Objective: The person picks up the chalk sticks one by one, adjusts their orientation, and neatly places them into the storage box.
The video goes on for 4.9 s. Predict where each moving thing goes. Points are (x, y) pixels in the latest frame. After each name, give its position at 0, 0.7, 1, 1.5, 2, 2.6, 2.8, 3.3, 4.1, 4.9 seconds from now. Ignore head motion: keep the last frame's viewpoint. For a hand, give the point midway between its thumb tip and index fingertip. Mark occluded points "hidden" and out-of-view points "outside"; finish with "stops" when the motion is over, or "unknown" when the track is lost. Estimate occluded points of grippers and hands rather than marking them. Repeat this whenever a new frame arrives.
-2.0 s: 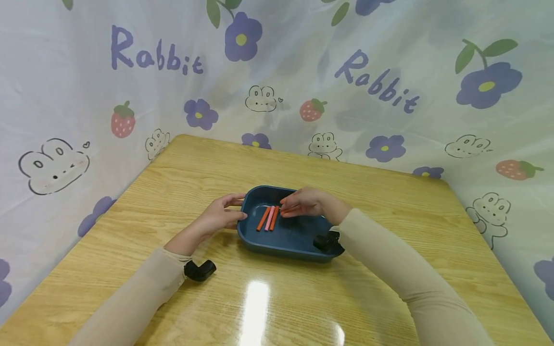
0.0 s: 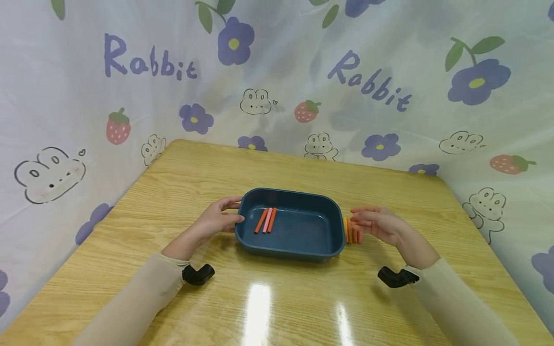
pink chalk stick: (361, 234) (361, 234) (359, 231) (361, 234) (365, 230) (363, 214) (360, 211) (352, 199) (329, 190) (303, 194)
right hand: (346, 214) (357, 224) (354, 226) (351, 231) (356, 223) (356, 212) (354, 207) (345, 196) (322, 187) (295, 192)

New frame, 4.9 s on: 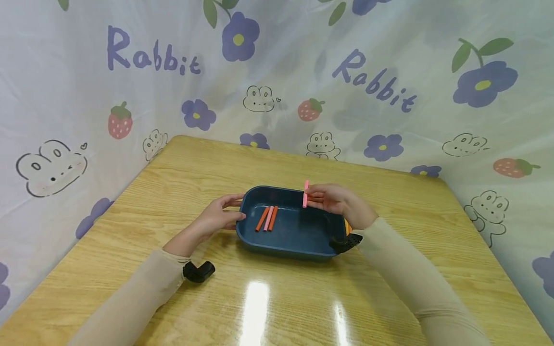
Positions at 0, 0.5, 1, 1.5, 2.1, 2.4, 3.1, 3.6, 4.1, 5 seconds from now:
pink chalk stick: (306, 193) (291, 202) (282, 214) (279, 219) stops
right hand: (297, 191) (281, 201) (273, 211) (270, 217) (269, 216) (273, 213) (285, 197) (306, 199) (332, 203) (350, 221)

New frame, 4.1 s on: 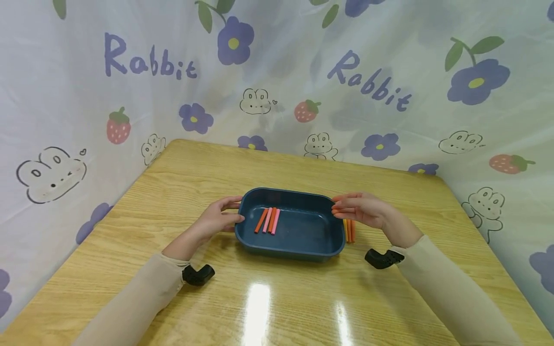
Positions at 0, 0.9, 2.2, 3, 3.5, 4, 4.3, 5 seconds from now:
orange chalk stick: (353, 231) (353, 231) (352, 229) (359, 220) (358, 210) (350, 199) (344, 194) (322, 190)
right hand: (329, 203) (348, 221) (343, 227) (353, 218) (353, 208) (344, 197) (337, 192) (316, 186)

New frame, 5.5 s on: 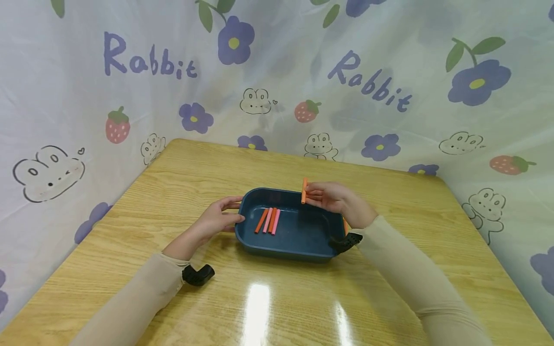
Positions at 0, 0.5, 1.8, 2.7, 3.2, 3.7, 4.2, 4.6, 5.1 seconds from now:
orange chalk stick: (304, 191) (290, 199) (281, 220) stops
right hand: (298, 186) (282, 196) (271, 219) (279, 209) (301, 197) (332, 204) (345, 213) (343, 223) (338, 227)

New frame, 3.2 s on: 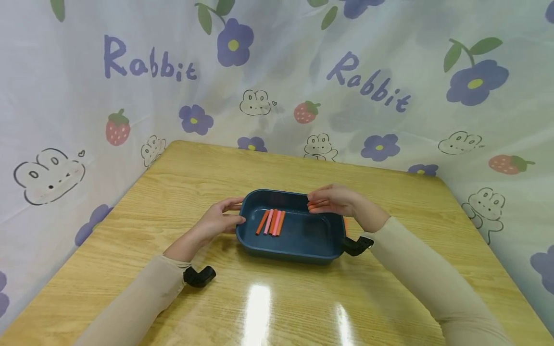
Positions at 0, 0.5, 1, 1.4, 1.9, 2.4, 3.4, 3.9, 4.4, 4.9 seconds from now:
orange chalk stick: (346, 228) (346, 228) (346, 228) (346, 228) (348, 231) (349, 231) (354, 214) (348, 200) (336, 195) (319, 194)
right hand: (301, 198) (331, 204) (345, 214) (343, 223) (338, 227) (338, 228) (345, 210) (338, 196) (328, 190) (312, 190)

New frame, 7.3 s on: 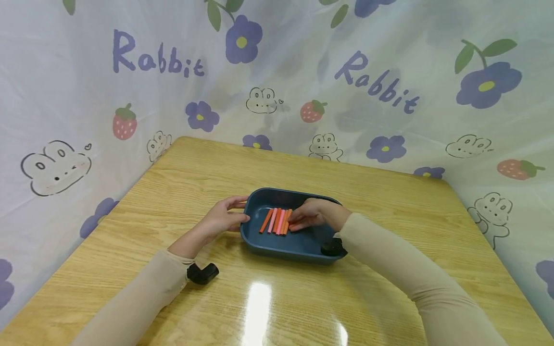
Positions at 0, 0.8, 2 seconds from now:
right hand: (279, 220) (287, 209) (327, 209)

